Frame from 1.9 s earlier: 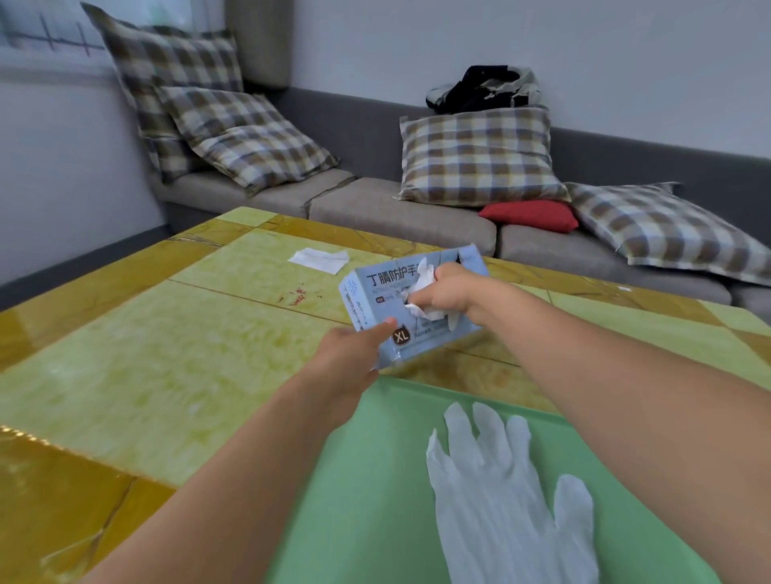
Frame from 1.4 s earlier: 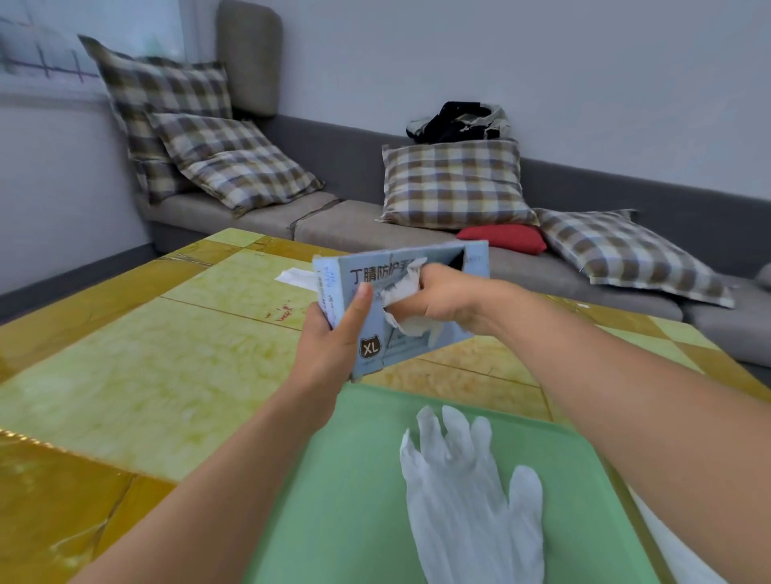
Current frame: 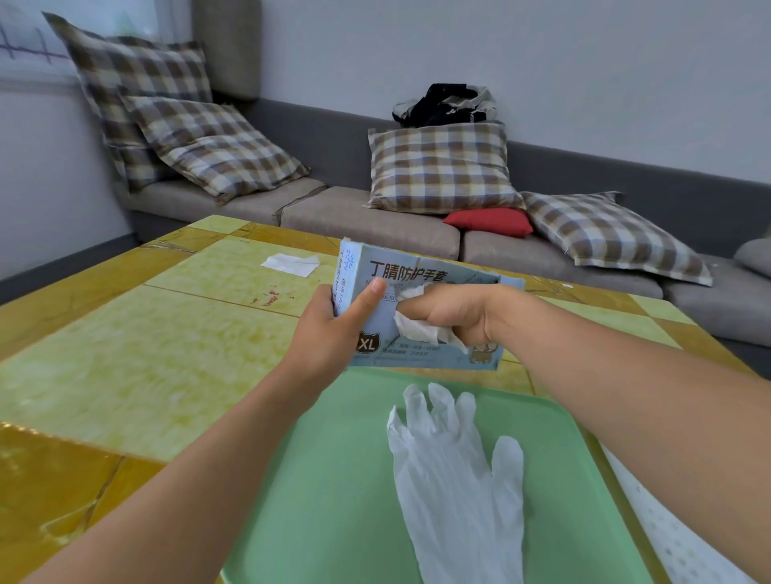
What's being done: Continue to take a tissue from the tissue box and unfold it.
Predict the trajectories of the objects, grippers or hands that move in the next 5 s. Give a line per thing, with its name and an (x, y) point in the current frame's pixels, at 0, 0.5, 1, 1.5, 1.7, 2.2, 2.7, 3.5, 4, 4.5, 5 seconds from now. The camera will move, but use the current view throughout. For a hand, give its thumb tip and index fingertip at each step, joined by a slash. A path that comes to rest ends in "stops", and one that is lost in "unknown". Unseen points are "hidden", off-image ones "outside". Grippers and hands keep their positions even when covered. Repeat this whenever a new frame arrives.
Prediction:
blue cardboard glove box: (416, 311) (438, 305) (419, 317) (352, 244) (354, 213) (281, 300) (240, 329) (230, 334) stops
crumpled bunch of white gloves: (416, 318) (418, 303) (397, 279) (466, 260) (410, 357) (352, 404) (341, 421) (352, 432) (350, 442) (372, 453) (346, 452)
white disposable glove: hidden hidden hidden hidden hidden hidden hidden (392, 401) (372, 386) (447, 355) (583, 429)
left hand: (384, 280)/(368, 295) (380, 261)/(381, 295) (343, 272)/(367, 309) (271, 249)/(317, 270) (245, 246)/(297, 264) (213, 301)/(246, 326) (224, 340)/(207, 362) (360, 440)/(359, 382) (362, 421)/(356, 382) (401, 473)/(395, 369) (335, 435)/(377, 389)
right hand: (383, 317)/(371, 326) (386, 325)/(377, 321) (424, 299)/(400, 293) (469, 243)/(444, 234) (409, 320)/(389, 321) (339, 374)/(343, 383) (320, 377)/(344, 383) (413, 432)/(419, 379) (386, 339)/(396, 294) (490, 280)/(501, 254) (556, 343)/(552, 315)

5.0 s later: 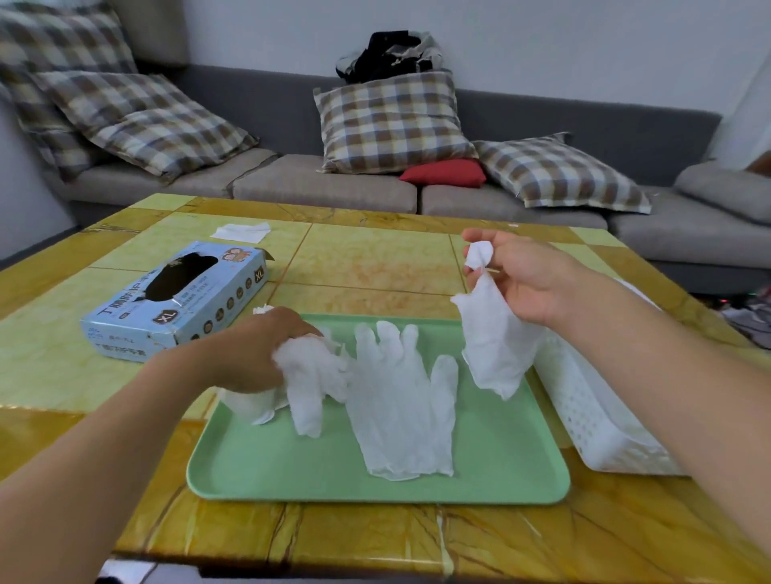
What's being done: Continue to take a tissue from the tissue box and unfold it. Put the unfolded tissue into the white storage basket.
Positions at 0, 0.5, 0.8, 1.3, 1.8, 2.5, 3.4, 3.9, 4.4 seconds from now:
crumpled bunch of white gloves: (293, 379) (286, 365) stops
white disposable glove: (401, 403) (401, 403) (401, 403) (403, 407) (528, 445) stops
white disposable glove: (494, 331) (295, 299) (277, 306) (327, 310) (414, 320) (515, 307) (477, 322) (486, 333) (482, 345)
left hand: (287, 371)/(323, 329) (305, 280)/(303, 302) (309, 294)/(267, 287) (358, 319)/(342, 284) (404, 284)/(435, 302) (512, 267)/(484, 266) (513, 264)/(498, 264) (461, 256)/(491, 264) (469, 270)/(479, 295)
right hand: (469, 263)/(461, 237) (358, 262)/(365, 247) (408, 385)/(431, 353) (446, 389)/(462, 390) (427, 343)/(423, 272) (522, 241)/(505, 250) (501, 277)/(464, 266) (516, 279)/(484, 271) (507, 275)/(480, 282)

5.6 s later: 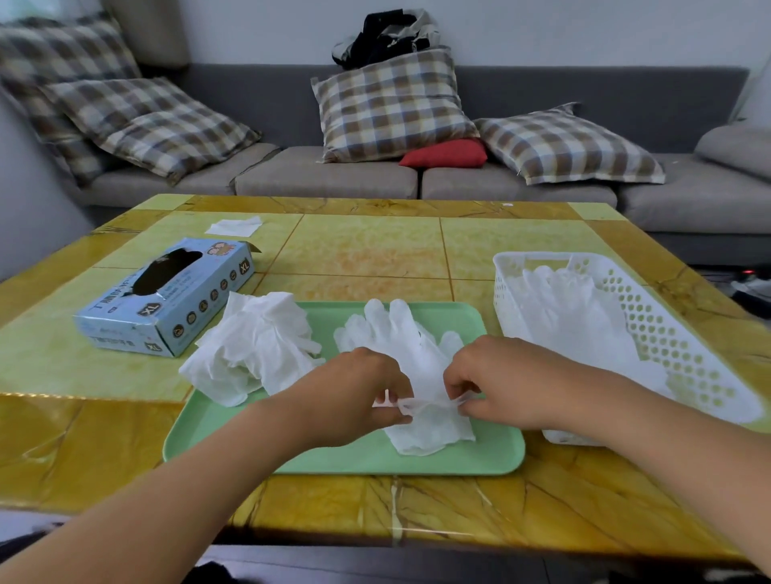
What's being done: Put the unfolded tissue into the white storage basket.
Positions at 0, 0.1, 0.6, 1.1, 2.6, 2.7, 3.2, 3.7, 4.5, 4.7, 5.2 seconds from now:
white disposable glove: (428, 434) (428, 434) (427, 384) (456, 344) (767, 186) (754, 193) outside (685, 174) (745, 333) hidden hidden
white disposable glove: (404, 355) (402, 358) (402, 355) (417, 327) (667, 189) (649, 199) (654, 201) (617, 181) (589, 332) (580, 348) (580, 348)
left hand: (412, 414)/(409, 405) (411, 432)/(412, 417) (446, 464)/(417, 424) (425, 237)/(430, 247) (728, 75)/(717, 89) (701, 79)/(690, 93) (686, 95)/(680, 102) (639, 91)/(618, 103) (596, 398)/(612, 395) (637, 328)/(620, 340) (568, 354)/(552, 304)
right hand: (461, 402)/(451, 401) (466, 407)/(458, 412) (458, 420)/(463, 422) (467, 232)/(429, 276) outside outside outside (711, 90)/(710, 84) (686, 392)/(647, 395) (634, 321)/(623, 320) (575, 374)/(554, 278)

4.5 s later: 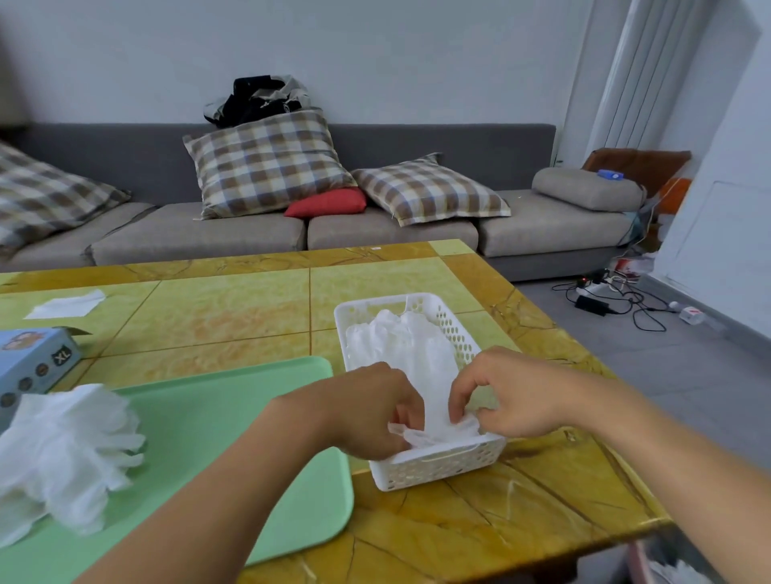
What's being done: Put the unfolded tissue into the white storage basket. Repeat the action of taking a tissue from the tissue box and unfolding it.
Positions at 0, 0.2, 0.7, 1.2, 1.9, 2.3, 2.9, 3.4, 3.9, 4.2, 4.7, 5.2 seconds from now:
crumpled bunch of white gloves: (63, 455) (63, 455) (63, 455) (63, 455) (24, 471) (61, 475) (42, 462) (22, 464) stops
white disposable glove: (416, 367) (407, 385) (407, 385) (407, 385) (407, 385) (407, 385) hidden hidden hidden hidden hidden hidden
white disposable glove: hidden hidden hidden hidden hidden (95, 434) (14, 322) (223, 424) (207, 409) (190, 401) (194, 433) (208, 357)
left hand: (404, 437)/(422, 429) (423, 365)/(420, 376) (401, 392)/(386, 345) (377, 366)/(369, 337) (24, 533)/(52, 417) (65, 492)/(88, 383) (64, 487)/(51, 356) (197, 360)/(226, 368) (218, 369)/(222, 331) (195, 337)/(180, 298) (212, 371)/(221, 377) (182, 312)/(196, 309)
right hand: (475, 414)/(449, 422) (429, 357)/(422, 357) (407, 411)/(386, 321) (380, 386)/(371, 331) (76, 479)/(132, 470) (70, 392)/(95, 370) (57, 246)/(54, 258) (203, 345)/(212, 349) (223, 358)/(227, 339) (224, 337)/(248, 282) (216, 379)/(215, 365) (244, 305)/(235, 300)

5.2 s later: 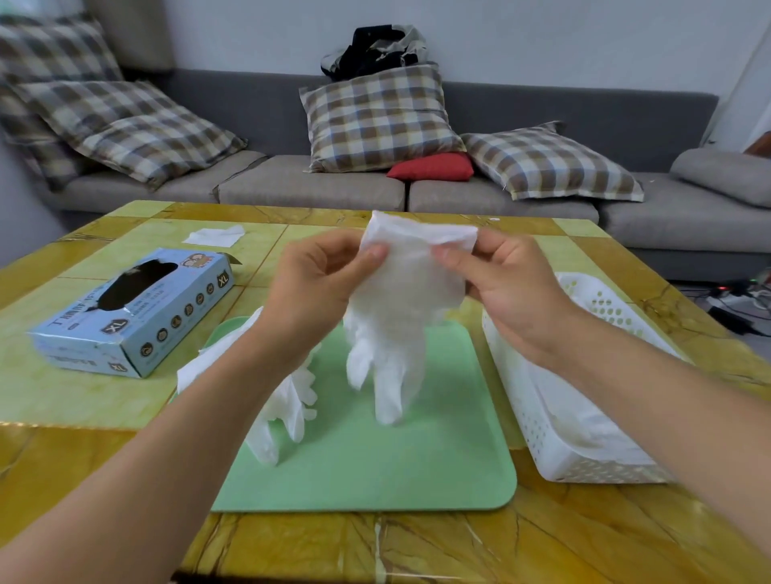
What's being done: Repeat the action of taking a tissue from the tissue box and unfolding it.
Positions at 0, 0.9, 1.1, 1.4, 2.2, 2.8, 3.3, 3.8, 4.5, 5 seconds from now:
crumpled bunch of white gloves: (259, 385) (259, 385) (259, 385) (259, 385) (240, 377) stops
white disposable glove: (400, 301) (405, 447) stops
white disposable glove: hidden hidden hidden hidden (249, 331) (368, 329) (422, 359) (429, 370) (409, 335) (401, 346)
left hand: (383, 252)/(395, 251) (390, 442)/(383, 393) (374, 431)/(377, 380) (222, 336)/(224, 310) (232, 328)/(220, 317) (349, 253)/(367, 271) (414, 287)/(427, 291) (400, 305)/(423, 314) (403, 271)/(395, 283) (388, 387)/(400, 383)
right hand: (436, 254)/(429, 247) (407, 454)/(395, 402) (405, 455)/(394, 406) (242, 334)/(247, 289) (254, 281)/(245, 257) (403, 259)/(408, 222) (426, 322)/(419, 315) (441, 336)/(417, 335) (426, 262)/(420, 266) (424, 399)/(419, 400)

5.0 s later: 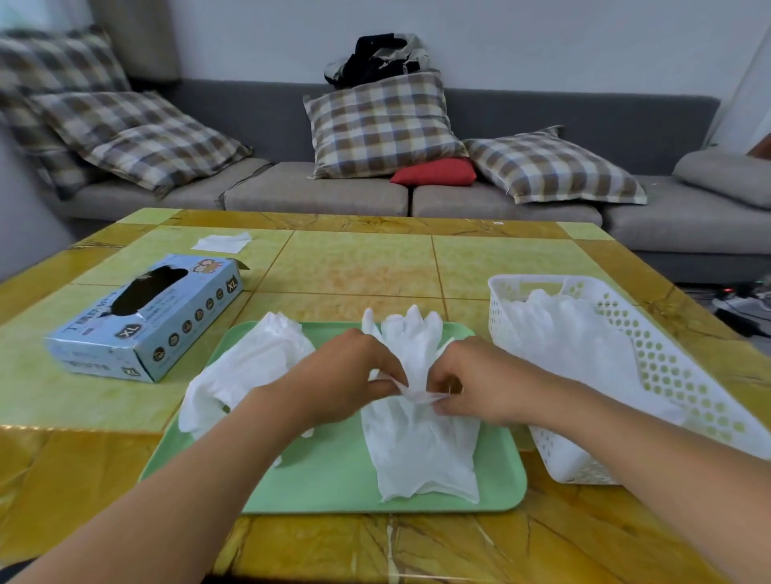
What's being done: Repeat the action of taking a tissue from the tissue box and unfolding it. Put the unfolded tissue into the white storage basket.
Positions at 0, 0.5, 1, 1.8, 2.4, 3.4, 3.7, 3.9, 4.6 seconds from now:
white disposable glove: (422, 448) (422, 448) (421, 485) (472, 412) (535, 313) (603, 316) (625, 367) hidden hidden
white disposable glove: (410, 349) (417, 384) (418, 397) (466, 396) (534, 295) (588, 307) (602, 357) (595, 375) (595, 375)
left hand: (398, 389)/(410, 386) (408, 460)/(406, 440) (403, 481)/(397, 467) (454, 328)/(446, 329) (608, 202)/(575, 181) (601, 359)/(606, 353) (600, 419)/(618, 416) (594, 343)/(578, 346) (566, 340)/(533, 309)
right hand: (433, 401)/(428, 402) (470, 440)/(475, 447) (443, 494)/(447, 474) (490, 340)/(429, 349) (611, 223)/(544, 213) (638, 360)/(632, 359) (668, 413)/(642, 412) (602, 369)/(592, 351) (587, 395)/(552, 318)

